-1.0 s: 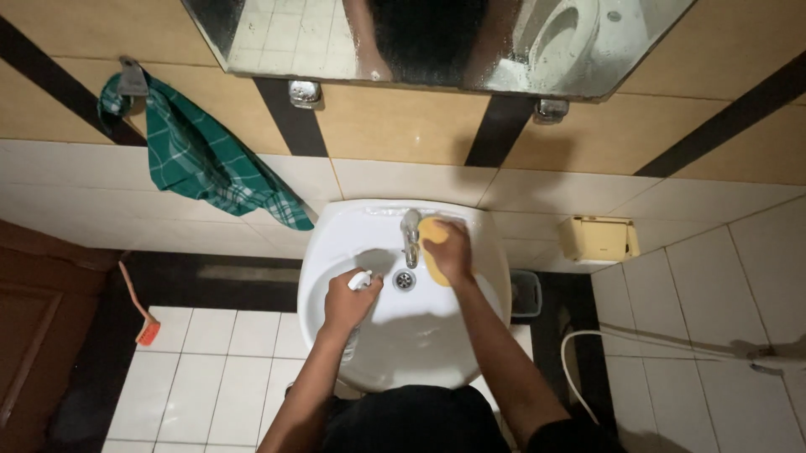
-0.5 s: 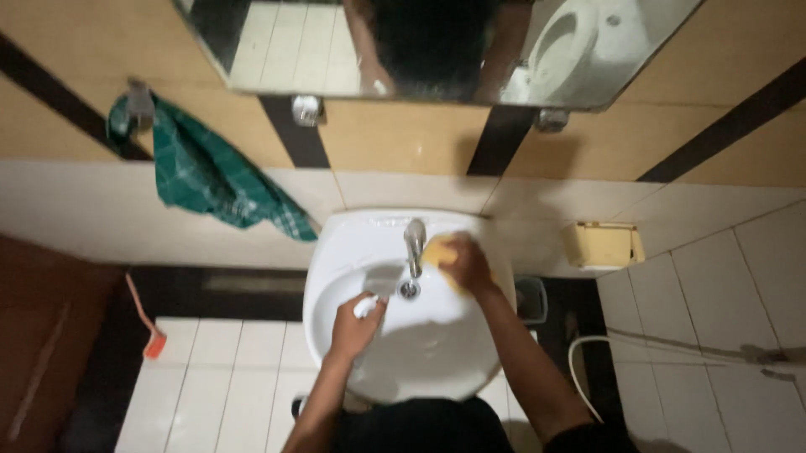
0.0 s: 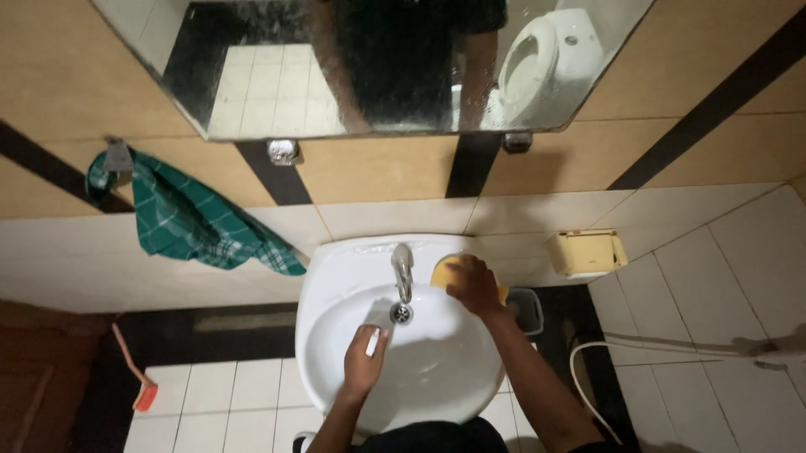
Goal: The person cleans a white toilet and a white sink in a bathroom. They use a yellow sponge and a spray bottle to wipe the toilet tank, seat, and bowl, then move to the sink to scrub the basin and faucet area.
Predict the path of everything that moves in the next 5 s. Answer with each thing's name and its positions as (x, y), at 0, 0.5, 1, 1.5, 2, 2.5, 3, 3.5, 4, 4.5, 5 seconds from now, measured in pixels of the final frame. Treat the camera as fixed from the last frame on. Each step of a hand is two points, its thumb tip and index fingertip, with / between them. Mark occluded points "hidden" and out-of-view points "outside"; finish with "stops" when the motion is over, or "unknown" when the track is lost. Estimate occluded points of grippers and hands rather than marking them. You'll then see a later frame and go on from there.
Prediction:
yellow sponge: (461, 277) (478, 266) (489, 261) (471, 328) (416, 369) (415, 329) (400, 311) (407, 327) (416, 316) (443, 277) (440, 247)
clear spray bottle with white nozzle: (371, 345) (394, 332) (395, 327) (358, 327) (341, 345) (352, 331) (359, 309) (340, 249) (340, 263) stops
left hand: (386, 334)/(382, 334) (404, 324)/(398, 315) (405, 319)/(397, 312) (373, 319)/(367, 317) (354, 329)/(350, 337) (359, 314)/(361, 314) (365, 296)/(362, 287) (345, 230)/(344, 223) (362, 259)/(331, 237) (366, 304)/(341, 293) (386, 315)/(382, 306)
right hand: (448, 287)/(448, 263) (472, 289)/(458, 256) (474, 279)/(471, 246) (461, 340)/(452, 318) (417, 374)/(399, 352) (412, 342)/(418, 307) (397, 328)/(404, 288) (408, 348)/(409, 306) (414, 340)/(421, 300) (437, 295)/(456, 265) (435, 273)/(439, 242)

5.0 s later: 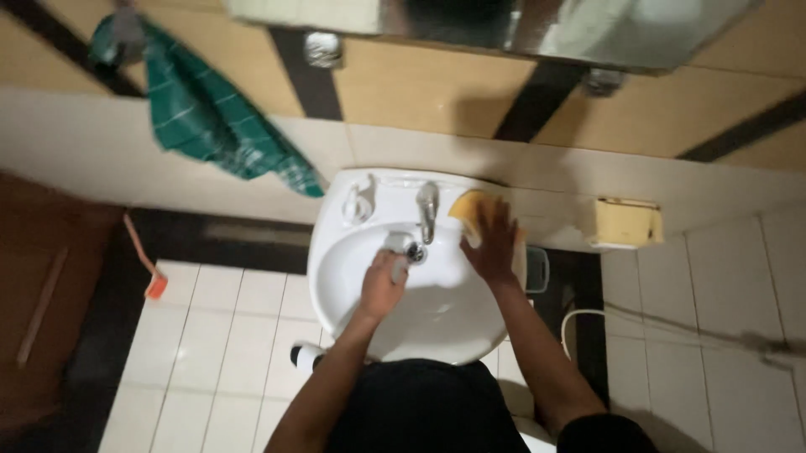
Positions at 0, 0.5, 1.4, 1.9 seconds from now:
yellow sponge: (479, 214) (462, 233) stops
left hand: (405, 273)/(403, 263) (253, 163)/(196, 136) (230, 233)/(220, 202) (346, 302)/(345, 265)
right hand: (463, 240)/(476, 209) (314, 280)/(312, 246) (273, 229)/(269, 200) (351, 303)/(361, 267)

